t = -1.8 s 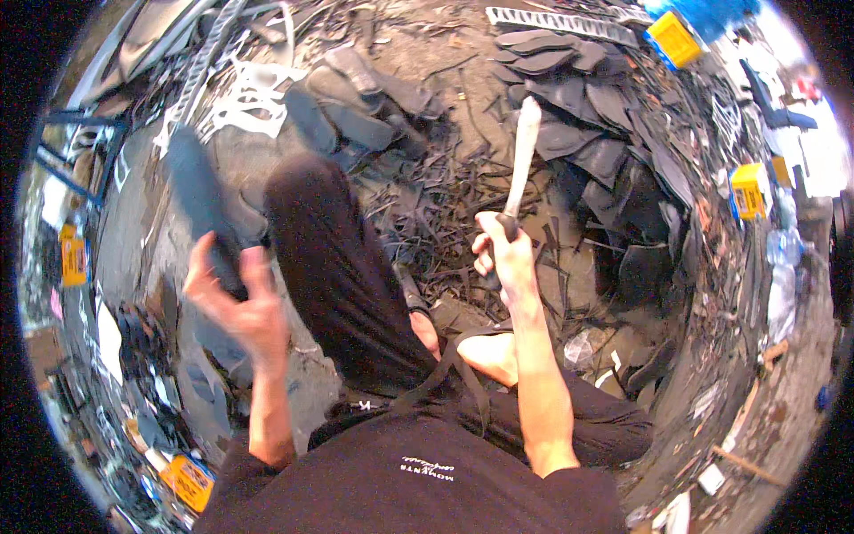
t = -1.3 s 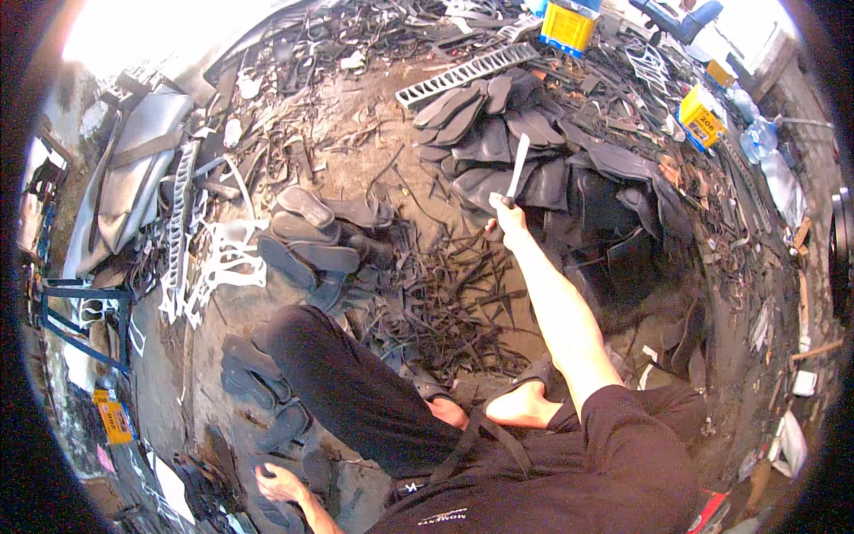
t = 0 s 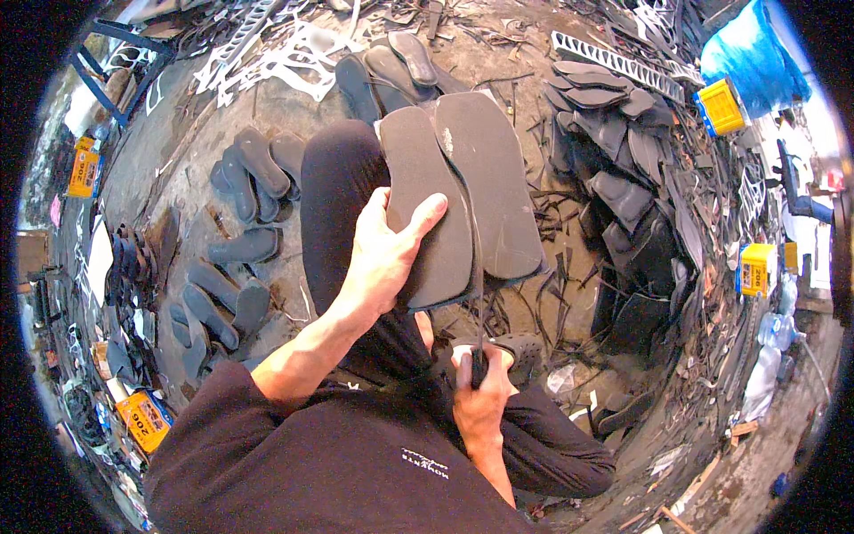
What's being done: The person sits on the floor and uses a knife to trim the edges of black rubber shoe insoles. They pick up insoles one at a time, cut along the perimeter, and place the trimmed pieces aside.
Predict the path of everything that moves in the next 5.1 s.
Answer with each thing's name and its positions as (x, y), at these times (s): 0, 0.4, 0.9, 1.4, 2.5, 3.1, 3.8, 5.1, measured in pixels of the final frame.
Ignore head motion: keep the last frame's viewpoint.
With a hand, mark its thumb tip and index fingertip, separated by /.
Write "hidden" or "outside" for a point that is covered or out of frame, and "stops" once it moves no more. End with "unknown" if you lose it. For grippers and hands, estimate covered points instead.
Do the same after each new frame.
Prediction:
long knife with black handle: (479, 310) (463, 251) (460, 110) (483, 254) (611, 237) (489, 290) (425, 203) (531, 234)
black rubber insole: (427, 207) (423, 211) (423, 237) (408, 303) (418, 219) (432, 193) (405, 220) (433, 300)
black rubber insole: (491, 184) (489, 190) (459, 183) stops
left hand: (444, 198)/(422, 195) (439, 211)/(417, 198) (441, 252)/(426, 233) (436, 230)/(447, 240) (476, 252)/(476, 252) (469, 219)/(477, 217) (428, 276)/(428, 266) (486, 303)/(482, 282)
right hand: (465, 355)/(478, 346) (454, 282)/(462, 254) (454, 181)/(449, 182) (470, 335)/(467, 317) (608, 295)/(569, 312) (482, 355)/(484, 341) (456, 275)/(450, 283) (538, 297)/(520, 308)

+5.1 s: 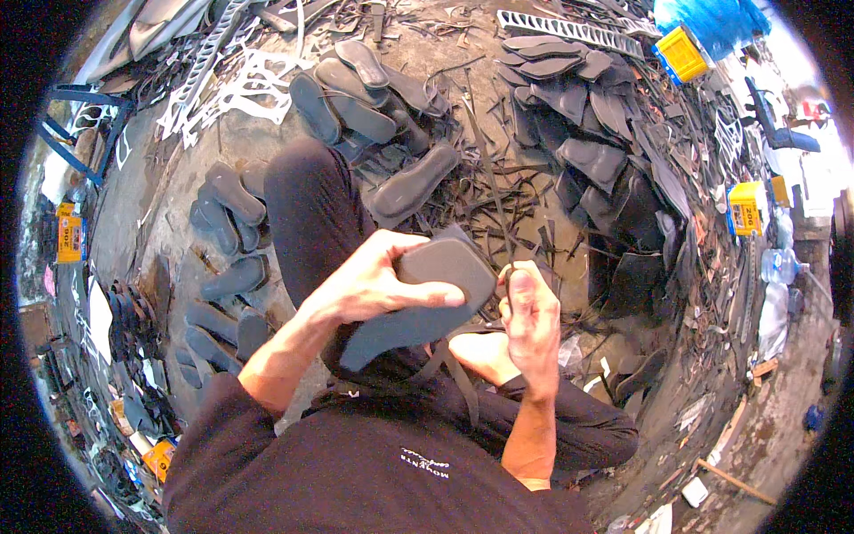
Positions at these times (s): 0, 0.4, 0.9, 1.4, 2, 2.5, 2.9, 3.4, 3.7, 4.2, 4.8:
long knife with black handle: (499, 214) (465, 246) (488, 223) (455, 273) (530, 208) (520, 182) (495, 201) (523, 197) (554, 180) (483, 286) (493, 256)
black rubber insole: (420, 296) (413, 298) (410, 152) (385, 176) (458, 313) (440, 233) (349, 70) stops
black rubber insole: (415, 184) (415, 184) (415, 184) (415, 184) (415, 184) (415, 184) (415, 184) (432, 173) (512, 145) (511, 215) (508, 246)
left hand: (463, 290)/(458, 269) (449, 324)/(448, 299) (403, 190)/(399, 188) (407, 208)/(404, 198) (430, 276)/(443, 250) (441, 305)/(441, 300) (391, 117)/(396, 127) (423, 205)/(410, 161) (459, 147)/(469, 157) (475, 207)/(471, 209) (491, 248)/(484, 240)
right hand: (517, 275)/(504, 289) (500, 313)/(494, 329) (499, 295)/(488, 307) (467, 337)/(468, 327) (543, 253)/(482, 248) (488, 223)/(487, 216) (468, 233)/(468, 229) (505, 226)/(486, 234) (551, 244)/(525, 246) (510, 337)/(504, 334) (516, 308)/(513, 308)

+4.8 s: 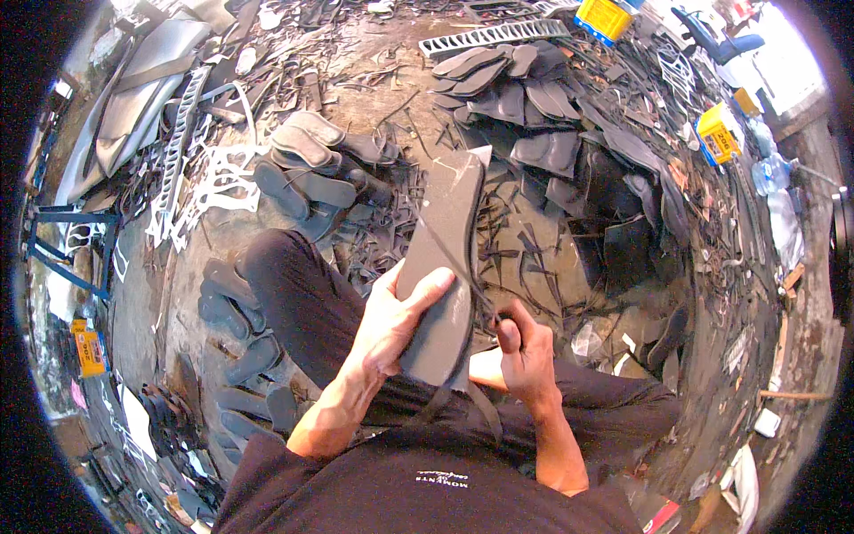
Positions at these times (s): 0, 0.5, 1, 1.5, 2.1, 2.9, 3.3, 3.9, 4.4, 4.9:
long knife with black handle: (463, 276) (517, 221) (469, 315) (440, 284) (547, 181) (377, 270) (359, 179) (379, 274) (447, 269) (453, 297)
black rubber insole: (444, 267) (454, 287) (402, 346) (442, 367) (383, 182) (336, 274) (340, 265) (333, 270) (367, 304) (385, 320)
left hand: (448, 271)/(447, 265) (454, 313)/(453, 300) (424, 279)/(445, 287) (463, 330)/(472, 324) (343, 232)/(352, 223) (387, 308)/(384, 294) (381, 312)/(385, 297) (379, 311)/(384, 301) (358, 258)/(371, 253) (404, 257)/(413, 266)
right hand: (496, 316)/(499, 317) (501, 296)/(491, 286) (496, 356)/(499, 344) (518, 340)/(529, 336) (565, 230)/(529, 270) (427, 326)/(432, 329) (401, 228)/(396, 256) (413, 313)/(419, 318) (431, 366)/(436, 343) (473, 339)/(470, 341)

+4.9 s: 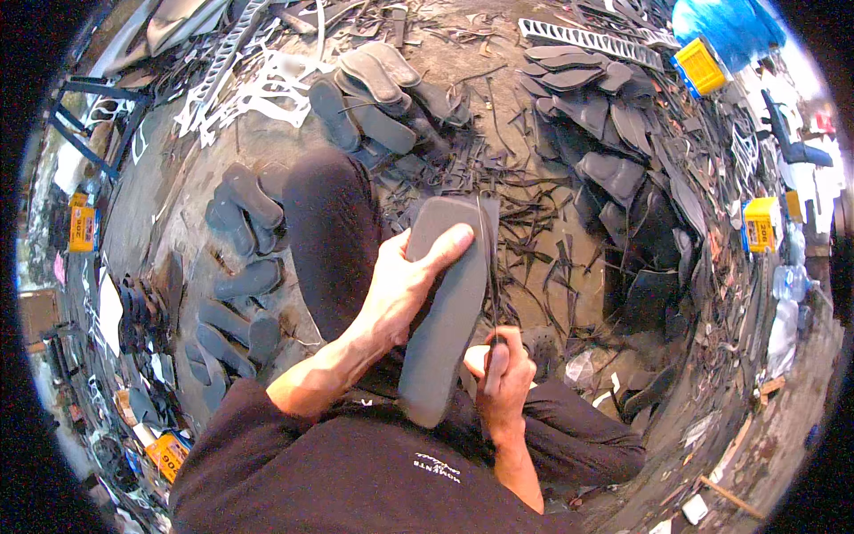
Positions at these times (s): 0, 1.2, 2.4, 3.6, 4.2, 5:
long knife with black handle: (491, 287) (491, 276) (573, 240) (524, 264) (567, 235) (697, 244)
black rubber insole: (446, 304) (410, 209) (477, 284) (395, 73) stops
left hand: (469, 235)/(467, 244) (440, 226)/(433, 217) (456, 300)/(462, 279) (444, 175)/(443, 183) (437, 177)/(434, 186) (452, 196)/(452, 201)
right hand: (498, 337)/(490, 337) (511, 323)/(492, 335) (510, 288)/(512, 281) (514, 287)/(538, 282) (548, 270)/(571, 267) (682, 267)/(694, 275)

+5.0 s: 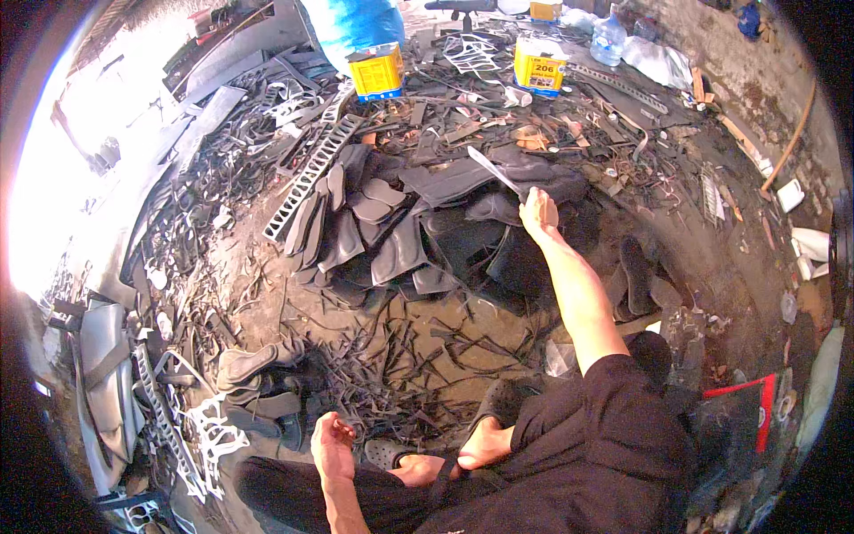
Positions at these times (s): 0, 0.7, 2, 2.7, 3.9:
long knife with black handle: (502, 179) (375, 241) (320, 443) (230, 397) (313, 472)
black rubber insole: hidden (348, 385) (290, 481) (319, 482) (359, 522)
black rubber insole: hidden (411, 382) (290, 435) (307, 428) (307, 428)
left hand: (327, 415)/(332, 416) (366, 453)/(353, 433) (305, 484)/(310, 476) (345, 503)/(345, 485) (366, 497)/(372, 476)
right hand: (518, 205)/(531, 192) (401, 317)/(405, 310) (365, 473)/(359, 465) (274, 424)/(276, 422) (367, 485)/(393, 463)

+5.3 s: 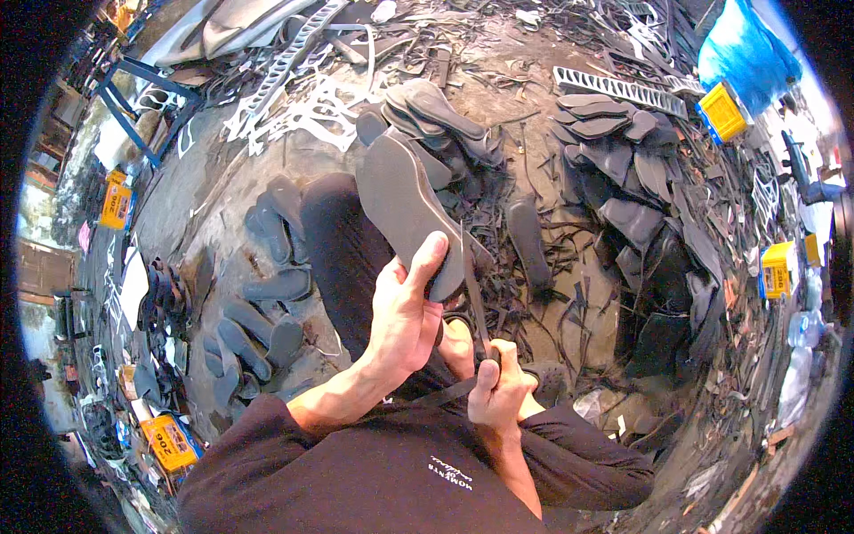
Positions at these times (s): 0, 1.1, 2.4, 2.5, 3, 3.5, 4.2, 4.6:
long knife with black handle: (475, 300) (538, 218) (528, 291) (526, 294) (569, 269) (468, 300) (578, 261) (587, 261)
black rubber insole: (408, 211) (474, 294) (447, 299) (443, 306) (368, 179) (399, 227) (499, 295) (512, 253)
left hand: (427, 243)/(441, 241) (473, 282)/(478, 274) (493, 298)/(490, 278) (493, 314)/(489, 296) (407, 202)/(399, 189) (422, 249)/(426, 242) (464, 260)/(459, 219) (492, 316)/(495, 294)
right hand: (484, 356)/(488, 349) (487, 291)/(493, 281) (543, 356)/(544, 367) (532, 363)/(541, 369) (574, 320)/(542, 345) (489, 354)/(483, 359) (518, 311)/(530, 289) (552, 289)/(546, 286)

